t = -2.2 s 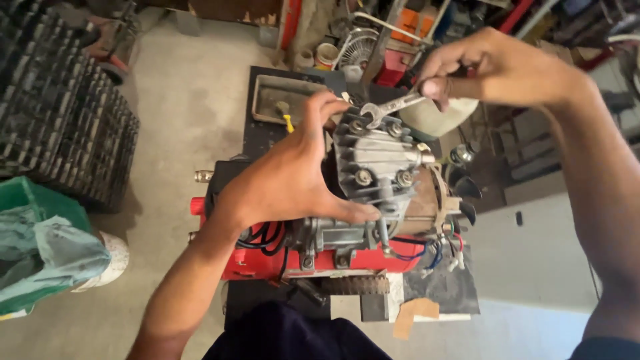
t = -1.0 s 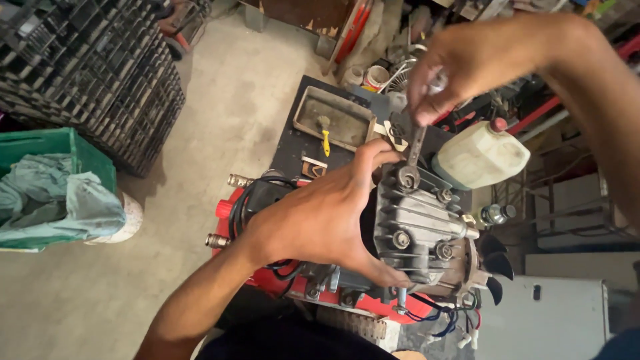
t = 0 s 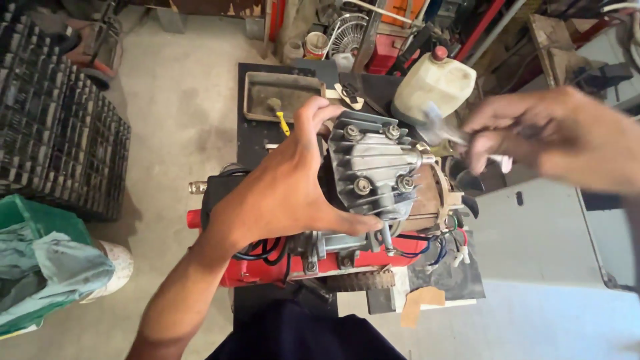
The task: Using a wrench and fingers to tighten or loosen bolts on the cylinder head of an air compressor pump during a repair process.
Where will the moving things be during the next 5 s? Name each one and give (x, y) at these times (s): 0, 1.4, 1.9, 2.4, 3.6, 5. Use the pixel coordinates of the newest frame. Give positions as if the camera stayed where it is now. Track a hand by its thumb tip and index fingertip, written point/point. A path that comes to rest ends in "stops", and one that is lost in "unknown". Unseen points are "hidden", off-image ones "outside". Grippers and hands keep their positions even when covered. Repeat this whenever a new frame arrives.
silver open-ended wrench: (490, 148) (456, 144) (427, 284) (405, 98) (405, 255) (370, 74)
left hand: (375, 233)/(329, 103) (380, 231)/(333, 98) (374, 229)/(327, 97) (376, 232)/(326, 99) (377, 233)/(328, 95) (391, 228)/(338, 98)
right hand: (476, 147)/(460, 159) (453, 148)/(457, 143) (429, 286)/(433, 283) (434, 85)/(398, 110) (407, 246)/(410, 242) (394, 81)/(367, 92)

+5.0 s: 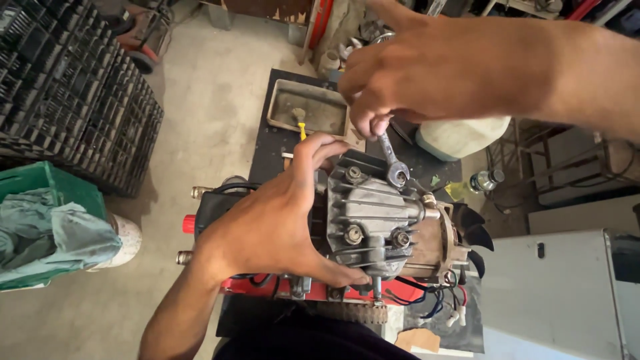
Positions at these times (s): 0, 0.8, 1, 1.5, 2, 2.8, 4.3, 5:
silver open-ended wrench: (375, 118) (436, 280) (467, 142) (315, 84) (279, 115) (270, 133) (435, 214) (431, 118)
left hand: (361, 289)/(336, 138) (350, 290)/(326, 134) (350, 290)/(329, 137) (347, 289)/(329, 145) (345, 274)/(334, 160) (347, 272)/(329, 202) (353, 291)/(333, 133) (405, 288)/(395, 134)
right hand: (399, 128)/(370, 135) (416, 258)/(418, 246) (467, 138)/(440, 127) (364, 127)/(306, 128) (319, 128)/(333, 137) (305, 125)/(307, 145) (424, 202)/(406, 194) (424, 135)/(420, 139)

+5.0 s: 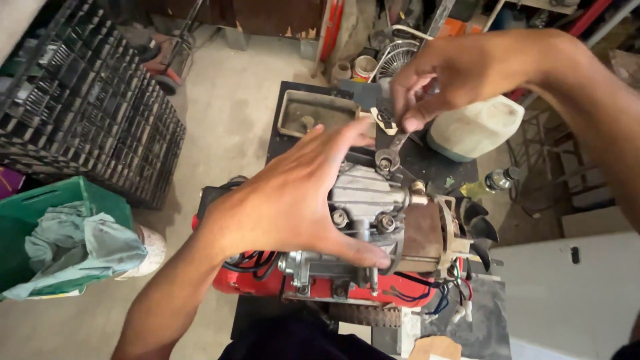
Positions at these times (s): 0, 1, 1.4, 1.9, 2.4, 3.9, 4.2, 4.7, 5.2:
silver open-ended wrench: (415, 110) (494, 215) (455, 178) (447, 182) (324, 353) (419, 242) outside (452, 105) (366, 102)
left hand: (383, 269)/(374, 125) (361, 288)/(361, 131) (359, 286)/(355, 124) (359, 285)/(354, 124) (353, 289)/(357, 124) (350, 286)/(321, 125) (346, 285)/(322, 125) (352, 276)/(341, 139) (352, 279)/(341, 134)
right hand: (408, 126)/(406, 132) (468, 214)/(456, 211) (437, 197)/(431, 199) (423, 194)/(429, 187) (334, 312)/(348, 276) (391, 244)/(406, 214) (315, 330)/(338, 310) (427, 123)/(432, 109) (368, 132)/(365, 136)

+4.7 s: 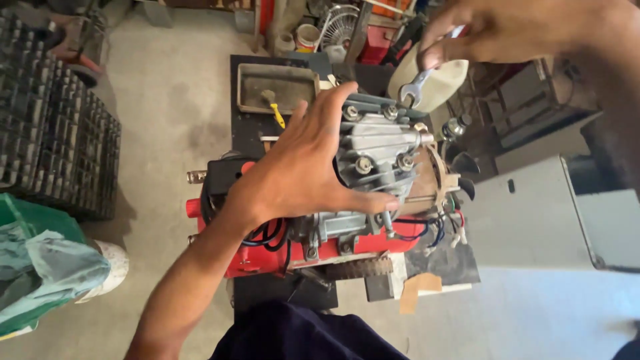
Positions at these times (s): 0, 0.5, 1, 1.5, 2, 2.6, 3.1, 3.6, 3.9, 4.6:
silver open-ended wrench: (445, 45) (370, 48) (457, 131) (468, 120) (331, 90) (441, 157) (510, 168) (473, 143) (458, 120) (416, 252)
left hand: (393, 208)/(356, 85) (399, 208)/(353, 82) (391, 210)/(352, 80) (391, 212)/(352, 81) (391, 203)/(351, 92) (392, 214)/(328, 80) (392, 212)/(335, 78) (392, 208)/(374, 91) (397, 208)/(378, 93) (391, 210)/(371, 93)
right hand: (426, 64)/(423, 53) (375, 78)/(371, 84) (427, 120)/(429, 113) (432, 149)/(424, 144) (332, 137)/(339, 128) (412, 166)/(429, 151) (476, 171)/(457, 159) (452, 154)/(438, 161) (447, 143)/(437, 147) (400, 225)/(413, 252)

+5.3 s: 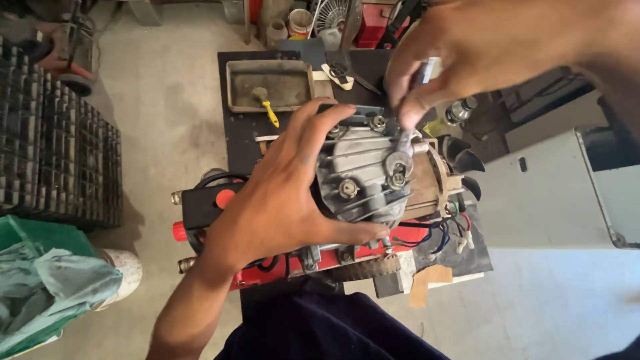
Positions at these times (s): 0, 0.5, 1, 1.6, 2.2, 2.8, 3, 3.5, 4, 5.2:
silver open-ended wrench: (418, 92) (452, 116) (446, 284) (422, 96) (424, 108) (508, 165) (470, 57) (353, 51) (428, 72) hidden
left hand: (383, 240)/(351, 107) (382, 240)/(350, 108) (374, 242)/(344, 110) (379, 246)/(348, 112) (379, 244)/(348, 111) (376, 246)/(343, 110) (378, 252)/(315, 94) (378, 241)/(314, 93) (375, 243)/(315, 91) (417, 347)/(402, 316)
right hand: (405, 124)/(401, 122) (437, 141)/(445, 130) (419, 234)/(413, 226) (410, 142)/(407, 130) (413, 156)/(415, 127) (474, 159)/(477, 178) (441, 90)/(427, 83) (363, 96)/(362, 94) (402, 98)/(411, 93) (403, 332)/(402, 336)

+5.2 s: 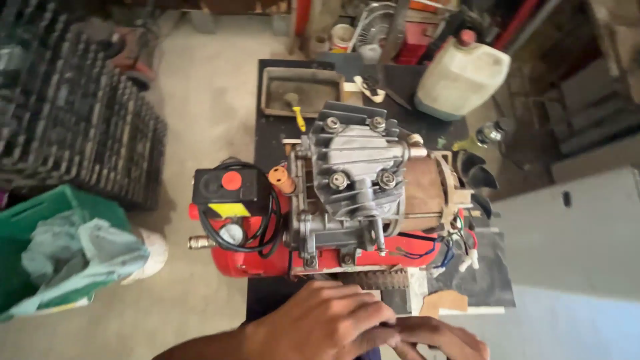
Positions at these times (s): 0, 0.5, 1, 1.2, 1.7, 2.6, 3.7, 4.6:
silver open-ended wrench: hidden (427, 309) (473, 188) (463, 182) (451, 166) (435, 125) (453, 127) (482, 89)
left hand: (392, 343)/(385, 314) (406, 293)/(402, 298) (263, 234)/(244, 219) (308, 230)/(274, 182) (349, 231)/(307, 82) (354, 233)/(308, 90) (349, 230)/(301, 95) (350, 229)/(302, 92)
right hand: (388, 333)/(387, 337) (498, 300)/(476, 300) (523, 193)/(499, 185) (515, 188)/(492, 185) (499, 158)/(475, 157) (465, 92)/(445, 106) (494, 94)/(474, 112) (514, 68)/(500, 80)

